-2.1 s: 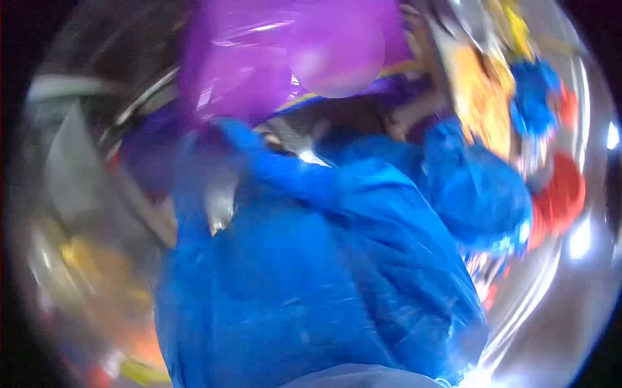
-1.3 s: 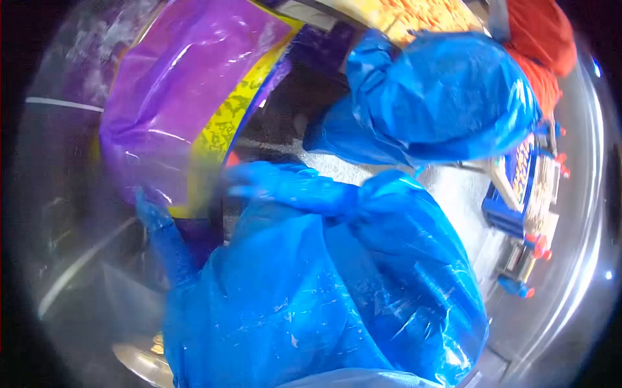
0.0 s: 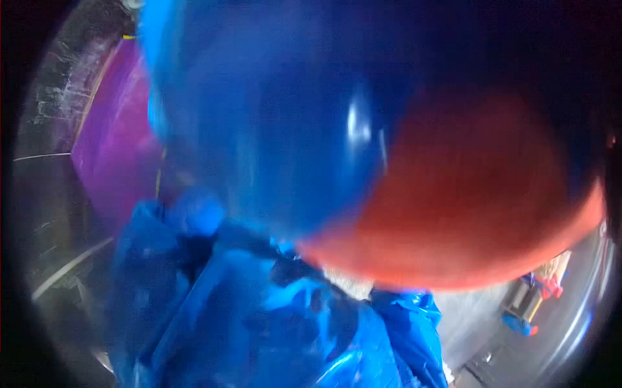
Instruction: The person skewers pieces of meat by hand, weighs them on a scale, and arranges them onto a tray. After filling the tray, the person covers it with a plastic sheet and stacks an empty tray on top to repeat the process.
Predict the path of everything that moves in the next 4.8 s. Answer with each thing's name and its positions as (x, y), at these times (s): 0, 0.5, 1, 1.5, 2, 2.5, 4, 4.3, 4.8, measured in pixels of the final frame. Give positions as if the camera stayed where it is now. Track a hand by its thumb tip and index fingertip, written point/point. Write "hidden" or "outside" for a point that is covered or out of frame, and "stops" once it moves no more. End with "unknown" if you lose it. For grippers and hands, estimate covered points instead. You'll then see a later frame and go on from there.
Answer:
purple plastic sheet: (117, 131) (107, 202) (167, 149) (115, 190) (108, 141) (50, 124) (222, 343) (278, 280) outside
left hand: (291, 80)/(286, 77) (279, 162)/(284, 141) (164, 247)/(168, 248) (137, 279)/(141, 272) (120, 217)/(110, 204) (141, 159)/(132, 145) (278, 383)/(267, 380) (333, 351)/(324, 347) outside
right hand: (421, 140)/(416, 139) (374, 244)/(369, 242) (201, 225)/(202, 225) (158, 290)/(137, 275) (88, 196)/(84, 187) unknown

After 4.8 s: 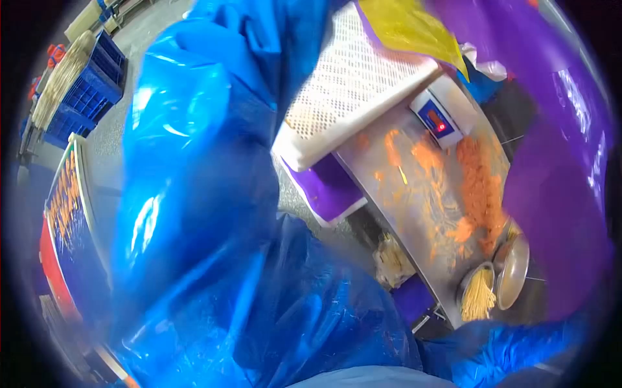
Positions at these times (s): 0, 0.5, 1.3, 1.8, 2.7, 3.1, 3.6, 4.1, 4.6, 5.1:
purple plastic sheet: (554, 155) outside (280, 43) (275, 41) (272, 53) (283, 44) (320, 49) stops
left hand: (491, 26)/(484, 22) outside (221, 3)/(222, 2) (240, 25)/(246, 11) (224, 81)/(249, 73) (231, 27)/(237, 17) (233, 15)/(239, 11) (382, 154)/(386, 152) (398, 179)/(405, 180) (421, 180)/(429, 178)

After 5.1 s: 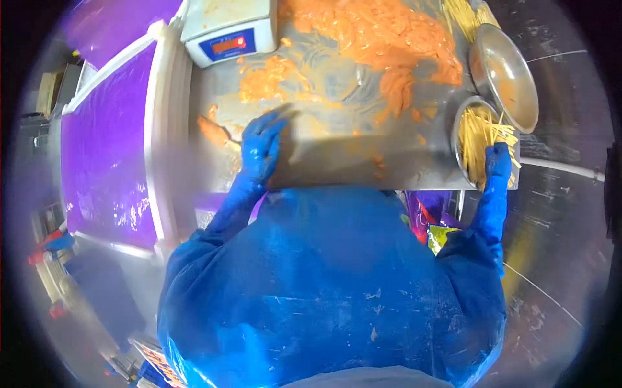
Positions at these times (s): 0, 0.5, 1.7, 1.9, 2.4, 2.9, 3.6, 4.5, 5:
marinated meat strip: hidden hidden (334, 131) (328, 125) (327, 123) (331, 126) (332, 127) (326, 122) (322, 122)
bamboo skewer: hidden (424, 106) (372, 114) (372, 116) (361, 128) (361, 133) (357, 134) (350, 131) (348, 131)
bamboo skewer: hidden (432, 110) (390, 117) (389, 119) (383, 129) (381, 129) (371, 126) (358, 122) (355, 121)
bamboo skewer: hidden (432, 110) (390, 117) (389, 119) (383, 129) (381, 129) (371, 126) (358, 122) (355, 121)
bamboo skewer: hidden (432, 103) (393, 119) stops
left hand: (281, 132)/(288, 119) (389, 92)/(397, 73) (332, 129)/(332, 120) (316, 118)/(311, 108) (321, 131)/(328, 123) (326, 129)/(333, 121) (329, 132)/(338, 120) (321, 129)/(324, 118) (312, 125)/(314, 115)
right hand: (486, 146)/(492, 145) (427, 127)/(423, 125) (390, 133)/(387, 131) (391, 134)/(389, 131) (385, 140)/(386, 137) (384, 140)/(384, 140) (374, 138)/(374, 139) (362, 133)/(363, 137) (358, 134)/(360, 137)

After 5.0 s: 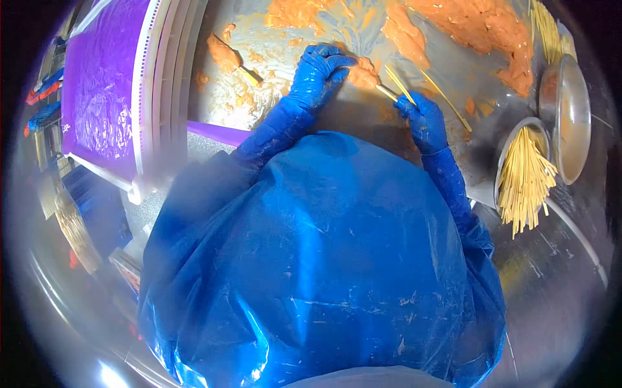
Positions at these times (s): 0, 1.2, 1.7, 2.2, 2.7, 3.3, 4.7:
marinated meat strip: (360, 73) (355, 73) (363, 83) (341, 63) (250, 48) stops
marinated meat strip: (409, 43) (409, 43) (409, 43) (409, 43) (409, 43) (383, 84) (373, 86)
bamboo skewer: (388, 93) (382, 97) (386, 101) (341, 82) (284, 64) stops
bamboo skewer: (400, 84) (400, 89) (398, 86) (408, 84) (440, 75) (423, 101) (439, 104)
bamboo skewer: (400, 84) (402, 89) (398, 86) (408, 84) (440, 75) (423, 101) (453, 127)
left hand: (346, 73)/(353, 62) (335, 67)/(342, 59) (371, 113)/(382, 73) (375, 124)/(388, 85) (380, 55)/(405, 47) (376, 81)/(387, 73) (357, 88)/(370, 73)
right hand: (400, 102)/(400, 105) (396, 107)/(393, 107) (392, 104)/(392, 107) (386, 102)/(382, 103) (426, 85)/(429, 82) (432, 125)/(434, 121) (442, 138)/(447, 131)

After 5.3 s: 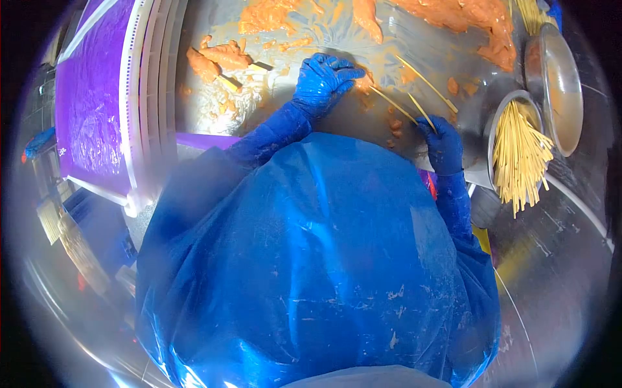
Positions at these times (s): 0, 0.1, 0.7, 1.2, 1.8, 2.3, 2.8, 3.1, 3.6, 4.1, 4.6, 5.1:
marinated meat strip: (360, 79) (360, 79) (359, 78) (359, 78) (351, 80) (350, 80) (348, 79) (345, 78) (353, 83) (334, 71) (324, 71) (238, 39)
bamboo skewer: (394, 105) (396, 107) (390, 103) (388, 103) (385, 99) (381, 96) (381, 102) (375, 99) (373, 97) (374, 97) (375, 97) (326, 74)
bamboo skewer: (422, 113) (425, 114) (417, 109) (413, 105) (406, 98) (397, 93) (401, 98) (395, 94) (388, 81) (388, 78) (406, 74) (356, 23)
left hand: (351, 84)/(361, 73) (350, 83)/(361, 73) (351, 85)/(360, 76) (352, 86)/(361, 77) (338, 83)/(344, 69) (342, 85)/(347, 71) (328, 74)/(332, 63) (329, 74)/(336, 64) (347, 94)/(359, 62) (367, 117)/(387, 84) (358, 106)/(367, 68) (312, 30)/(316, 7)
right hand: (422, 127)/(423, 121) (424, 128)/(425, 123) (416, 121)/(416, 116) (413, 117)/(413, 113) (406, 111)/(403, 106) (399, 107)/(399, 105) (396, 113)/(395, 110) (390, 111)/(389, 108) (384, 104)/(383, 100) (381, 103)/(379, 94) (383, 103)/(378, 97) (345, 46)/(343, 45)

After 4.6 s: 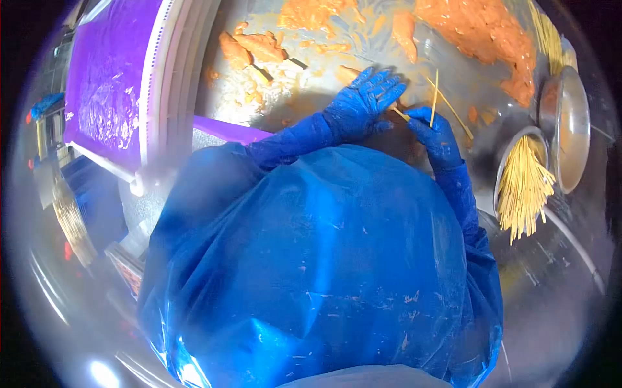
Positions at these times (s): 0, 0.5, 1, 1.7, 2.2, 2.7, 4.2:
marinated meat strip: (358, 80) (277, 32) stops
marinated meat strip: (404, 35) (404, 35) (383, 78) (388, 84) (389, 85) (393, 88) (384, 86)
bamboo skewer: (400, 113) (359, 83) (311, 55) stops
bamboo skewer: (434, 97) (397, 40) (441, 104) (412, 104) stops
left hand: (384, 119)/(401, 85) (357, 39)/(365, 17) (372, 81)/(385, 81) (385, 86)/(397, 78) (386, 89)/(397, 80) (389, 92)/(399, 84) (372, 82)/(380, 72)
right hand: (408, 121)/(405, 114) (384, 61)/(381, 59) (450, 123)/(448, 119) (429, 122)/(429, 116) (429, 118)/(429, 112) (427, 115)/(428, 110) (424, 113)/(424, 110)

